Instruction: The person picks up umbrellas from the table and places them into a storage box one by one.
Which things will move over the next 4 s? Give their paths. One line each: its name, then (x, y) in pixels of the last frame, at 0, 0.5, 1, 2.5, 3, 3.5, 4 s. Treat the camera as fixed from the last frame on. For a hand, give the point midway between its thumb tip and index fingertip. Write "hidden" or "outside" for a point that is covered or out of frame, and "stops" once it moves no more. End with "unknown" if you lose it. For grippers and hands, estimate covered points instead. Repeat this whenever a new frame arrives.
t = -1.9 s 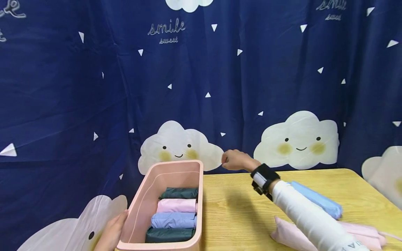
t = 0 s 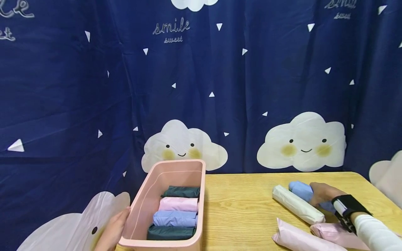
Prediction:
light blue folded umbrella: hidden (292, 180) (250, 169) (165, 218) (165, 232) (170, 236) (170, 237)

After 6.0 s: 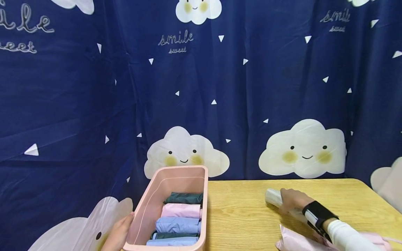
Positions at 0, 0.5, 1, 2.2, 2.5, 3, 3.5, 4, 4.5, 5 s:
off-white folded umbrella: (291, 206) (253, 176) (202, 173) (172, 219) (175, 229) stops
right hand: (284, 204) (243, 174) (195, 172) (171, 223) (176, 225) (174, 219) (187, 198) (258, 213) (297, 242) (293, 248)

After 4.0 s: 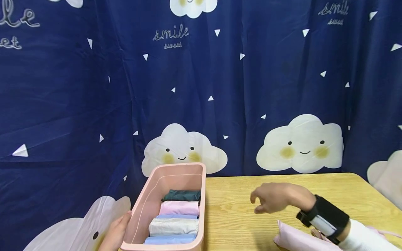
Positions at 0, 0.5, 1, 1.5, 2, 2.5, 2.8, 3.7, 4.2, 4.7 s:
pale pink folded umbrella: (307, 241) (307, 241) (308, 240) (303, 242) (274, 214) (220, 186) (189, 183) (174, 202) (175, 210) (177, 208)
right hand: (255, 210) (294, 238) (291, 244) (284, 242) (261, 212) (207, 186) (180, 183) (173, 206) (180, 210) (175, 199)

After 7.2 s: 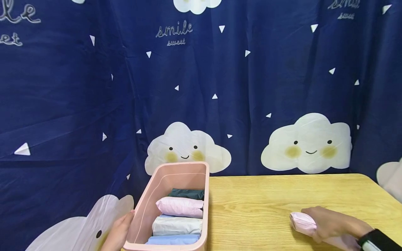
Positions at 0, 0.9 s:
pink folded umbrella with strap: (324, 230) (227, 180)
right hand: (309, 228) (218, 183)

